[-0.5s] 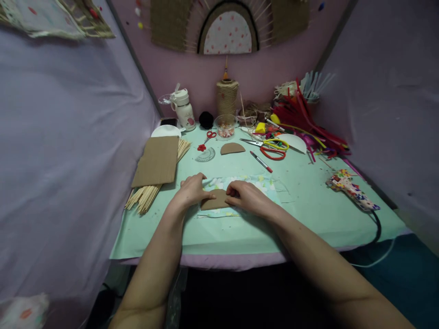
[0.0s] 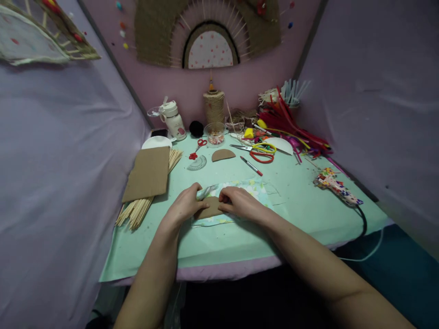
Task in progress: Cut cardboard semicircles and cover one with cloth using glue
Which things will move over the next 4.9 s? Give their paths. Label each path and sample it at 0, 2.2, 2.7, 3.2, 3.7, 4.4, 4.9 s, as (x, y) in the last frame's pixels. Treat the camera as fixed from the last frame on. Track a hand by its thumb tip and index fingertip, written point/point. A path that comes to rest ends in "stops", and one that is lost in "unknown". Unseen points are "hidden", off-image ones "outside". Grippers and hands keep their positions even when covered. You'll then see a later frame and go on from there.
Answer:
brown cardboard semicircle: (210, 207) (211, 208) (210, 211) (209, 214) stops
light blue floral cloth: (223, 201) (224, 203) (223, 206) (222, 210) (220, 211) (215, 213) (215, 213)
large scissors with red and yellow handles: (255, 151) (286, 264) (268, 262) (255, 248) (256, 250) (257, 251) (257, 253)
right hand: (221, 206)/(222, 203) (294, 277)/(281, 277) (270, 258)/(266, 280) (257, 242)/(259, 270) (255, 243)/(264, 271) (259, 249)/(267, 277) (259, 251)/(271, 280)

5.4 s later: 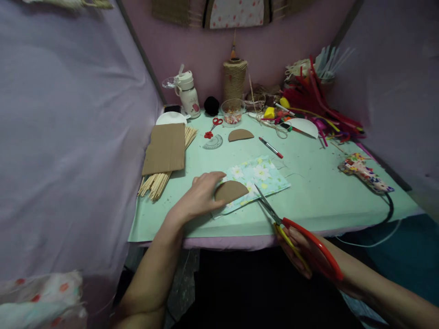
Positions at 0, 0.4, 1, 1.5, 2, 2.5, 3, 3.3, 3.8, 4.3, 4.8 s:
large scissors with red and yellow handles: (283, 227) (283, 227) (284, 227) (284, 227) (283, 226) (280, 223) (278, 221) (278, 221) (278, 223) (273, 216) (269, 214)
left hand: (224, 197)/(227, 176) (228, 199)/(236, 191) (229, 202)/(238, 195) (228, 203)/(236, 193) (226, 196)/(233, 200) (235, 199)/(248, 192) (235, 200)/(245, 187) (234, 200)/(241, 188) (234, 200)/(244, 188) (235, 201)/(248, 191) (234, 201)/(247, 192)
right hand: (284, 226)/(290, 250) (282, 226)/(288, 250) (283, 226)/(290, 251) (283, 227)/(289, 251) (283, 226)/(288, 249) (279, 223)/(287, 243) (273, 220)/(281, 240) (274, 220)/(281, 238) (272, 225)/(280, 242) (267, 216)/(275, 235) (261, 217)/(270, 233)

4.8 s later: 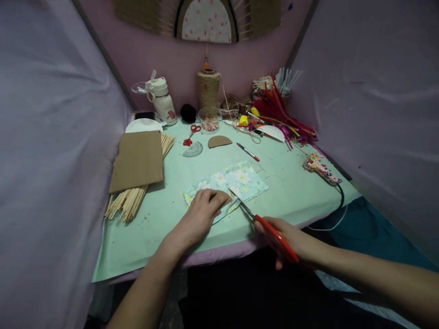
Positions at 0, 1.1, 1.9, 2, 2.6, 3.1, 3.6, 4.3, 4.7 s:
large scissors with red and yellow handles: (255, 218) (249, 209) (246, 205) (245, 205) (244, 202) (239, 197) (238, 196) (237, 192) (237, 189)
right hand: (249, 222)/(258, 236) (243, 209)/(250, 226) (237, 208)/(249, 223) (237, 208)/(249, 223) (234, 212)/(246, 219) (229, 201)/(244, 213) (229, 202)/(243, 212) unknown

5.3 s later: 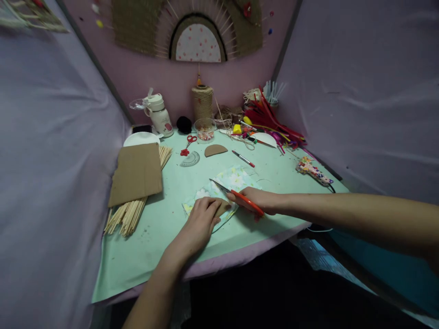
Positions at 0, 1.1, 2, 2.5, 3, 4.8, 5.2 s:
brown cardboard semicircle: (217, 208) (217, 208) (195, 164) hidden hidden (203, 163) (203, 163)
light blue floral cloth: (210, 200) (210, 200) (225, 191) (226, 175) (226, 175) (217, 191) (238, 165)
large scissors with red and yellow handles: (233, 194) (277, 165) (277, 169) stops
left hand: (219, 216)/(226, 203) (217, 217)/(219, 199) (200, 168)/(191, 156) (213, 167)/(208, 166) (210, 165)/(204, 164) (210, 172)/(209, 175) (215, 162)/(210, 156)
right hand: (221, 197)/(242, 207) (278, 170)/(282, 171) (218, 176)/(216, 178) (228, 149)/(223, 159) (229, 158)/(227, 160) (229, 164)/(229, 161) (239, 156)/(241, 153)

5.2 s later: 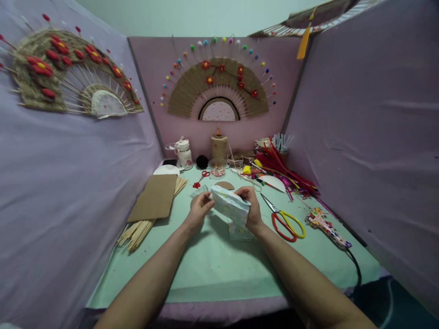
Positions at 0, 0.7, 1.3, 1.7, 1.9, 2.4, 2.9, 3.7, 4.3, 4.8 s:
light blue floral cloth: (229, 206) (235, 212) (219, 216) (211, 212) (212, 217) (211, 227) (211, 228) (213, 235) (211, 238) (210, 239)
large scissors with red and yellow handles: (279, 217) (279, 217) (279, 217) (278, 215) (281, 216) (282, 218) (277, 254) (260, 262) (262, 266) (266, 270)
left hand: (215, 199)/(213, 193) (214, 202)/(212, 196) (205, 203)/(209, 199) (199, 202)/(208, 191) (199, 205)/(209, 193) (195, 214)/(209, 199) (194, 215)/(208, 201) (194, 221)/(208, 210) stops
right hand: (235, 197)/(237, 194) (235, 199)/(239, 195) (233, 200)/(233, 199) (280, 217)/(284, 218) (288, 226)/(295, 230) (289, 225)/(293, 227) (299, 300)/(273, 264) (290, 303)/(258, 275) (276, 304)/(264, 286) (269, 291)/(267, 290)

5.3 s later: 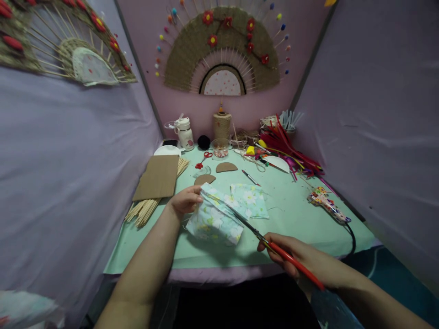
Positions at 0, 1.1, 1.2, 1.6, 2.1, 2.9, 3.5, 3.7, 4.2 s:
light blue floral cloth: (217, 217) (217, 208) (217, 207) (215, 217) (214, 216) (209, 221) (202, 223) stops
large scissors with red and yellow handles: (266, 241) (263, 235) (262, 233) (255, 230) (250, 229) (242, 226) (240, 226) (242, 224) (240, 227)
left hand: (202, 201)/(213, 193) (212, 191)/(220, 186) (213, 193)/(221, 187) (218, 199)/(225, 190) (220, 201)/(227, 188) (222, 205)/(229, 191) (219, 203)/(225, 192) (215, 198)/(222, 185) (217, 195)/(219, 191)
right hand: (276, 270)/(267, 257) (264, 253)/(260, 248) (265, 255)/(259, 247) (258, 254)/(255, 244) (247, 243)/(253, 244) (242, 249)/(246, 238) (237, 235)/(248, 242) (240, 234)/(247, 242) (242, 235)/(239, 243)

